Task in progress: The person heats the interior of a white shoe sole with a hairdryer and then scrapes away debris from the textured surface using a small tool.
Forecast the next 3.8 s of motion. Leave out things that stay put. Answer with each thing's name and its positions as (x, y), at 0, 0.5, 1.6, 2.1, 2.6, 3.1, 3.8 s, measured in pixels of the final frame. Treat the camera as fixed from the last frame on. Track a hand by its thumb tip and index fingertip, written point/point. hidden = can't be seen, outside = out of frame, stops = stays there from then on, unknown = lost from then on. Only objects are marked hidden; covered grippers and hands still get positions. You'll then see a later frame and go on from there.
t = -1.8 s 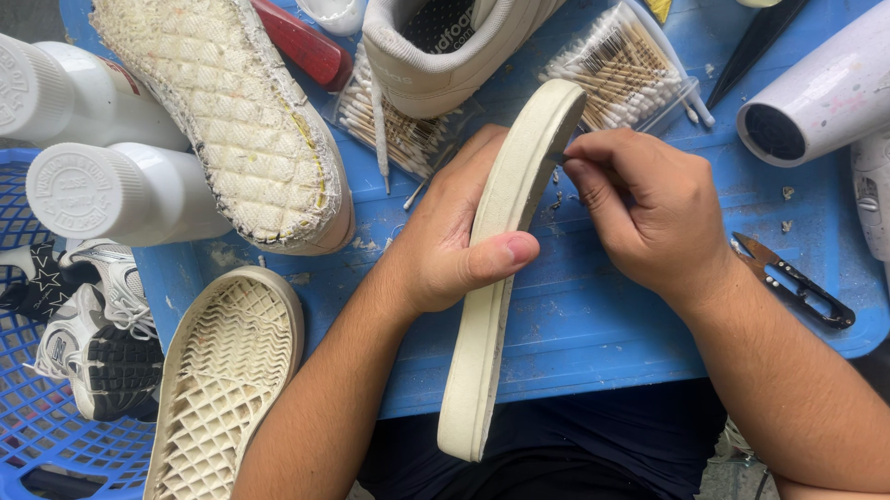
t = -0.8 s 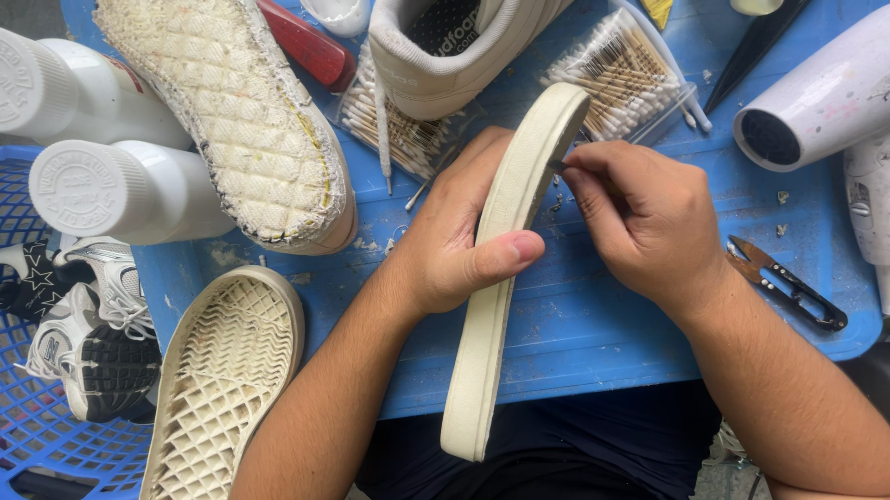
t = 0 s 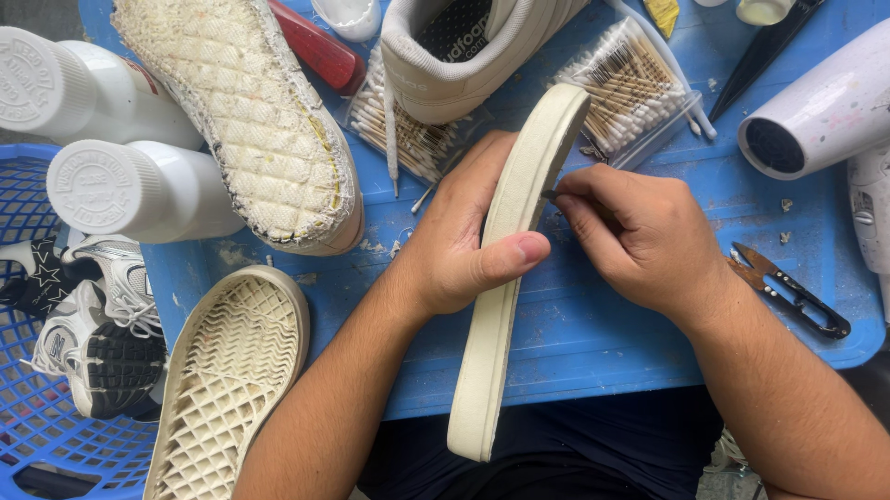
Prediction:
small yellow-handled blade: (553, 196) (553, 188) (550, 201) (554, 182) (542, 202) (547, 190) (542, 212)
left hand: (538, 252)/(545, 156) (537, 247)/(542, 157) (534, 244)/(540, 168) (529, 242)/(540, 158) (519, 241)/(533, 146) (517, 244)/(529, 155) (521, 256)/(531, 163)
right hand: (566, 201)/(562, 187) (564, 199)/(561, 187) (561, 205)/(558, 194) (563, 196)/(557, 183) (552, 206)/(548, 192) (556, 203)/(552, 192) (554, 220)/(545, 208)

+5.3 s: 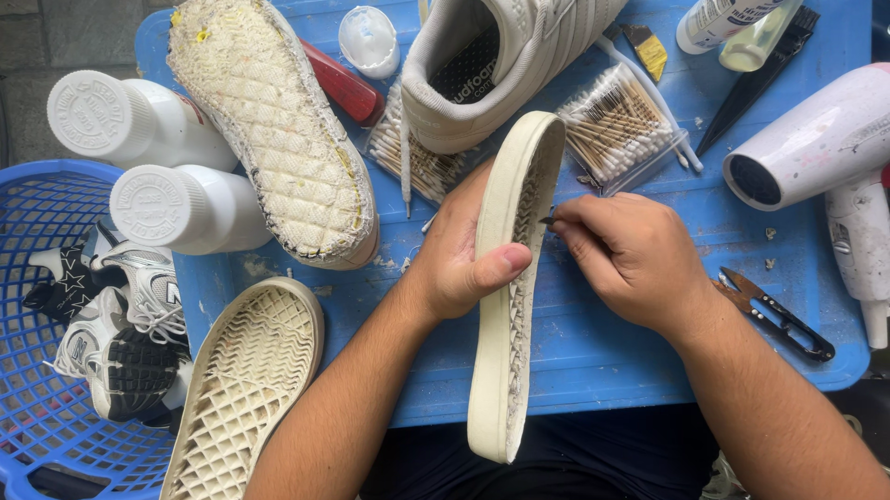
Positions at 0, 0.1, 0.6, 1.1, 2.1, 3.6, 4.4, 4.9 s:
cream rubber shoe sole: (510, 286) (511, 288) (506, 282) (508, 280) (512, 278) (515, 270) (534, 286) (520, 273)
small yellow-handled blade: (551, 221) (548, 232) (547, 233) (543, 231) (549, 230) (558, 232) (568, 236) (574, 239)
left hand: (524, 260)/(535, 171) (524, 262)/(536, 173) (516, 256)/(529, 167) (525, 254)/(528, 161) (522, 254)/(525, 156) (525, 248)/(523, 149) (563, 285)/(570, 163) (517, 273)/(522, 154)
right hand: (560, 234)/(555, 225) (558, 242)/(554, 232) (557, 242)/(554, 233) (553, 243)/(551, 235) (559, 241)/(559, 238) (552, 239)/(563, 234) (581, 185)/(591, 193) (557, 243)/(570, 238)

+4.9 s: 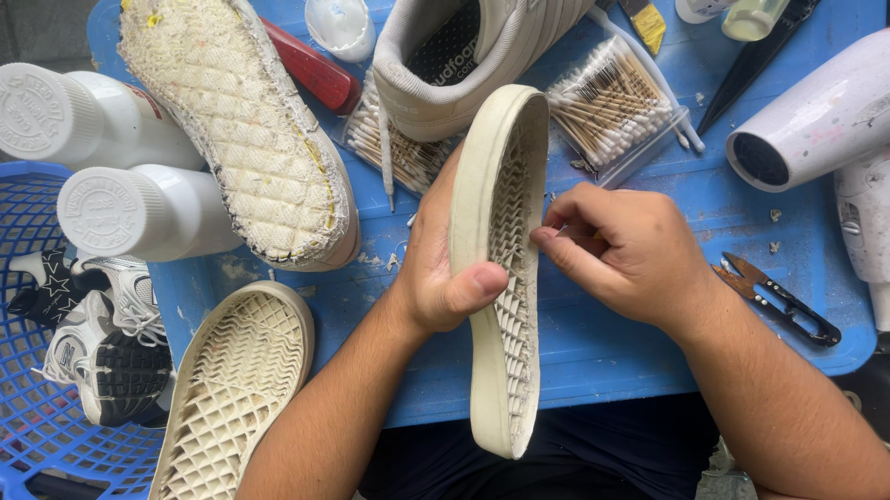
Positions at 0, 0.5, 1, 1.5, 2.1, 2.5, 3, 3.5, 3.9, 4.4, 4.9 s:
cream rubber shoe sole: (503, 272) (504, 271) (509, 276) (505, 277) (504, 278) (500, 271) (497, 256) stops
small yellow-handled blade: (563, 231) (554, 217) (544, 202) (537, 212) (538, 236) (592, 286) (579, 261) (580, 263) (578, 264) (574, 298) (572, 293)
left hand: (497, 276)/(503, 142) (508, 256)/(509, 143) (521, 254)/(520, 154) (519, 255)/(517, 155) (517, 256)/(516, 156) (500, 251)/(506, 142) (487, 235)/(506, 139) (488, 236)/(507, 144) (490, 232)/(512, 151) (484, 229)/(510, 154) (485, 227)/(509, 150)
right hand: (545, 235)/(558, 229) (553, 235)/(568, 226) (557, 211)/(563, 194) (551, 223)/(554, 206) (550, 249)/(551, 232) (558, 293)/(550, 275) (549, 272)/(541, 256) (551, 279)/(538, 264) (554, 274)/(544, 256) (557, 306)/(541, 289) (558, 302)/(543, 285)

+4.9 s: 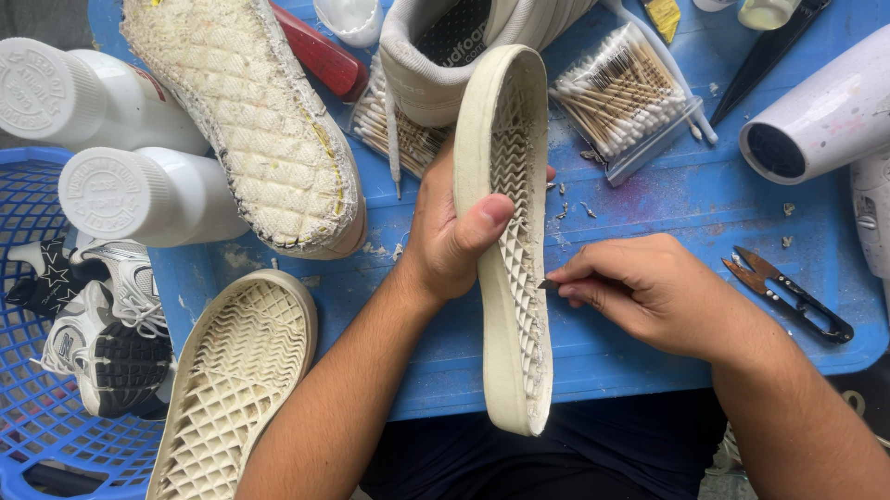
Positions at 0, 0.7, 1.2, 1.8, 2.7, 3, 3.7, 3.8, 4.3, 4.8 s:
cream rubber shoe sole: (509, 242) (514, 239) (513, 241) (514, 240) (514, 239) (513, 241) (507, 242) (507, 242) (515, 250) (523, 263)
small yellow-handled blade: (581, 283) (603, 244) (592, 244) (600, 240) (562, 268) (541, 266) (568, 269) (567, 275) (572, 260) (571, 278)
left hand: (500, 210)/(522, 137) (510, 215)/(528, 140) (510, 215)/(529, 134) (510, 212)/(526, 127) (514, 211)/(527, 126) (512, 207)/(522, 123) (499, 204)/(518, 128) (500, 206)/(518, 128) (509, 208)/(522, 126) (518, 217)/(530, 134)
right hand: (567, 292)/(552, 275) (576, 243)/(567, 224) (568, 251)/(555, 233) (577, 249)/(561, 225) (554, 275)/(548, 248) (541, 282)/(539, 250) (557, 270)/(533, 248) (554, 271)/(535, 250) (564, 264)/(549, 244) (564, 280)/(553, 259)

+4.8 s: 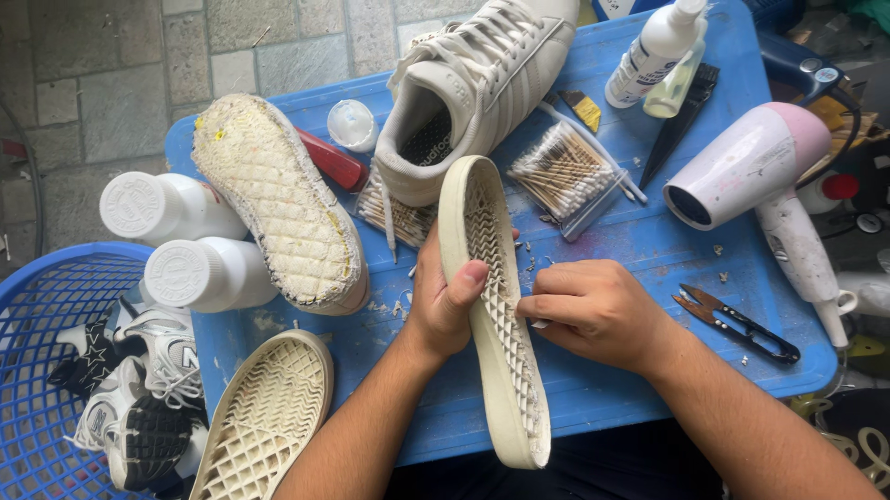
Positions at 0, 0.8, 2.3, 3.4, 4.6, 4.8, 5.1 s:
cream rubber shoe sole: (494, 311) (487, 291) (473, 285) (529, 301) (533, 292) (531, 318) (529, 323)
small yellow-handled blade: (540, 324) (579, 294) hidden hidden (625, 250) (608, 251) (608, 251)
left hand: (479, 272)/(491, 211) (461, 300)/(502, 211) (456, 277)/(477, 226) (471, 233)/(517, 230) (505, 311)/(498, 301) (582, 293)/(584, 231) (590, 262)/(596, 247)
right hand: (535, 326)/(521, 308) (559, 305)/(552, 292) (529, 305)/(501, 285) (619, 233)/(613, 238) (578, 274)/(607, 267) (574, 276)/(584, 251) (570, 277)/(579, 250)

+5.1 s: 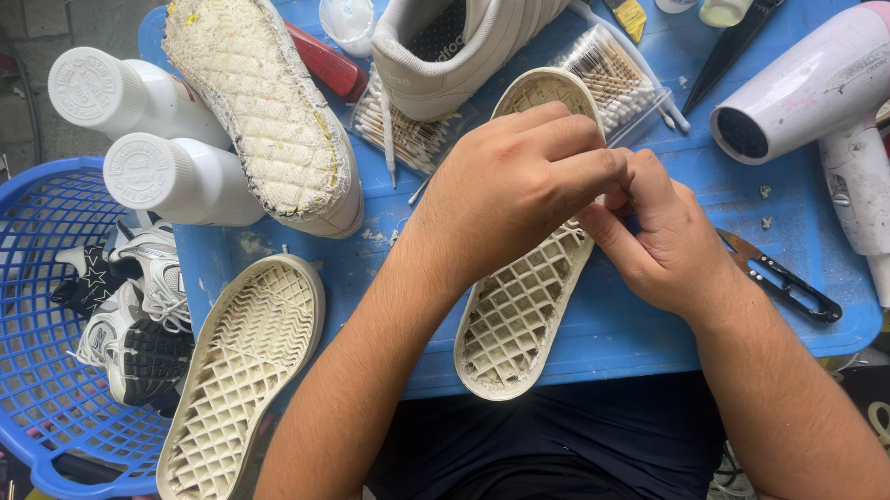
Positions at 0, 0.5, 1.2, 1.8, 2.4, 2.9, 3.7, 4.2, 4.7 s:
cream rubber shoe sole: (534, 257) (533, 230) (531, 229) (522, 169) (442, 142) (370, 194) (339, 171) (336, 230) (330, 226)
small yellow-handled blade: (629, 183) (628, 184) (635, 189) (698, 99) (611, 196) (611, 196) (611, 196) hidden hidden
pink and white hairdryer: (820, 89) (820, 89) (820, 89) (820, 89) (820, 89) (829, 80) (630, 148) (638, 181) (616, 186)
left hand: (606, 188)/(615, 167) (488, 249)/(484, 238) (470, 400)/(474, 383) (442, 212)/(536, 180) (430, 249)/(476, 97) (415, 317)/(394, 66) (307, 313)/(328, 98) (312, 354)/(409, 136) (322, 358)/(342, 94)
right hand: (584, 212)/(597, 181) (582, 209)/(610, 196) (581, 214)/(627, 200) (612, 143)/(665, 129) (648, 227)/(659, 168) (849, 193)/outside (655, 188)/(739, 136) (650, 204)/(734, 167) (635, 206)/(703, 168)

